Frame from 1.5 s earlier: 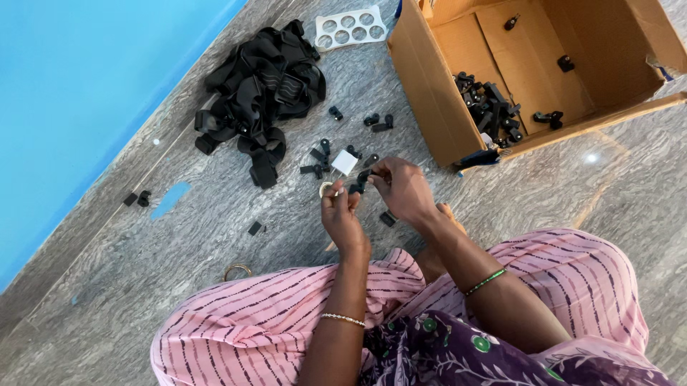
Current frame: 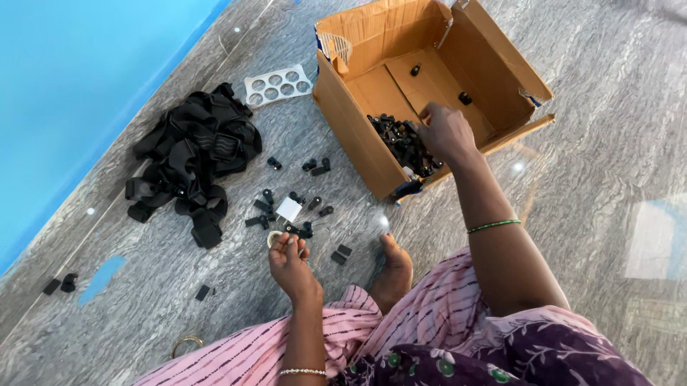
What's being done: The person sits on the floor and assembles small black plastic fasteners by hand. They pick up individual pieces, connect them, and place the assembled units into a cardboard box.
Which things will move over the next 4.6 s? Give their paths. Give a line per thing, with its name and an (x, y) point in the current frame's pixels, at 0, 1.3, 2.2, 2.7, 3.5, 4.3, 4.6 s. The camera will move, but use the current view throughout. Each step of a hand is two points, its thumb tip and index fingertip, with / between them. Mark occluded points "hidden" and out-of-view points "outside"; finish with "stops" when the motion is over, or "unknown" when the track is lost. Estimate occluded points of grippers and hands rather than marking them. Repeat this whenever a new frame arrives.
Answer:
black plastic clamp piece: hidden hidden (432, 131) (421, 130) (333, 212) (315, 217) (315, 217)
left hand: (291, 239)/(286, 235) (298, 236)/(295, 232) (305, 232)/(306, 233) (317, 230)/(312, 217) (306, 232)/(309, 213) (300, 241)/(291, 236) (300, 241)/(295, 236)
right hand: (413, 126)/(422, 115) (395, 156)/(410, 148) (355, 159)/(351, 159) (424, 153)/(419, 147) (354, 210)/(343, 199) (399, 159)/(393, 155) (393, 167)/(402, 175)

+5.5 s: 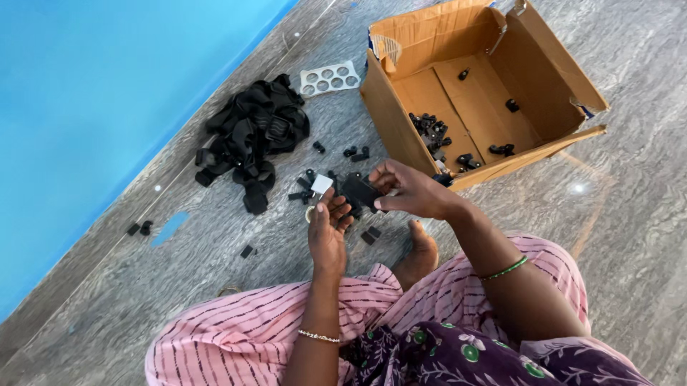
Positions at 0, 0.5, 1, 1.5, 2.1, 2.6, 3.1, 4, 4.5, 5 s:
black phone clamp with screw knob: (361, 193) (349, 211) (353, 239) (356, 269) (351, 264) (352, 245) (348, 234) (346, 233) (346, 239) (321, 223)
left hand: (321, 208)/(331, 194) (339, 226)/(328, 206) (341, 247)/(331, 230) (339, 268)/(340, 253) (324, 262)/(333, 273) (327, 250)/(330, 247) (323, 237)/(327, 235) (321, 235)/(324, 236) (345, 249)/(343, 241) (327, 234)/(334, 233)
right hand: (381, 202)/(377, 181) (363, 224)/(364, 197) (360, 250)/(363, 229) (365, 271)/(361, 258) (375, 259)/(369, 249) (371, 237)/(367, 231) (369, 224)/(364, 217) (365, 222)/(360, 216) (351, 224)/(352, 215) (346, 234)/(344, 223)

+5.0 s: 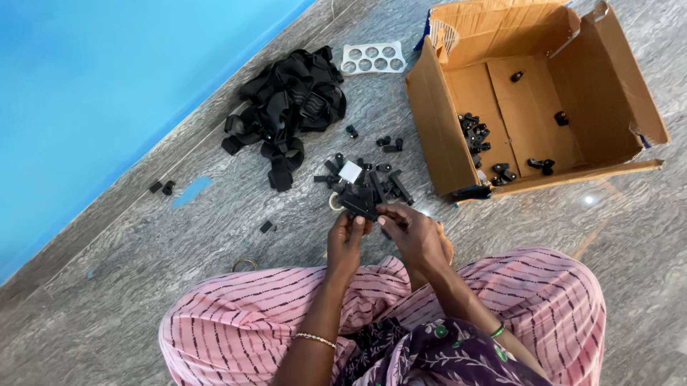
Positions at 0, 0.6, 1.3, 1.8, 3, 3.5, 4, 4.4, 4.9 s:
black phone clamp with screw knob: (357, 206) (354, 208) (352, 208) (349, 210) (350, 215) stops
left hand: (362, 217)/(368, 216) (360, 219)/(360, 211) (357, 220)/(357, 211) (355, 222)/(354, 212) (336, 220)/(339, 211) (340, 221)/(335, 211) stops

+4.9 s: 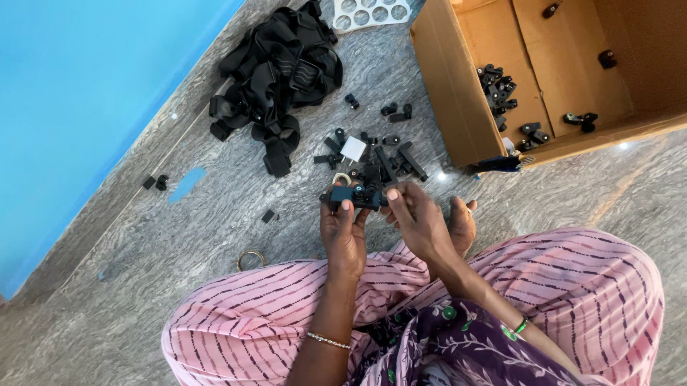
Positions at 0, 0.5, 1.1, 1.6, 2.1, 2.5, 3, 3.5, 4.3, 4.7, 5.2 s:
right hand: (387, 199)/(389, 197) (387, 207)/(386, 202) (381, 200)/(389, 199) (380, 205)/(388, 192) (386, 196)/(391, 188) (385, 199)/(394, 184) (376, 207)/(390, 181) (384, 200)/(394, 183) (373, 215)/(385, 188) (376, 212)/(386, 187) (379, 206)/(388, 189)

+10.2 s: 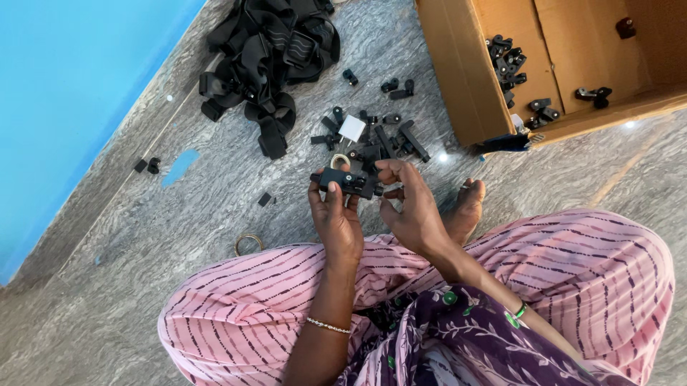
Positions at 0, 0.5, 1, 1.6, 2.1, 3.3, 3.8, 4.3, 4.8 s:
right hand: (381, 202)/(380, 164) (378, 191)/(383, 177) (371, 196)/(376, 181) (378, 186)/(379, 184) (373, 195)/(380, 180) (370, 200)/(378, 177) (376, 186)/(386, 173) (369, 193)/(379, 167) (375, 185)/(384, 168)

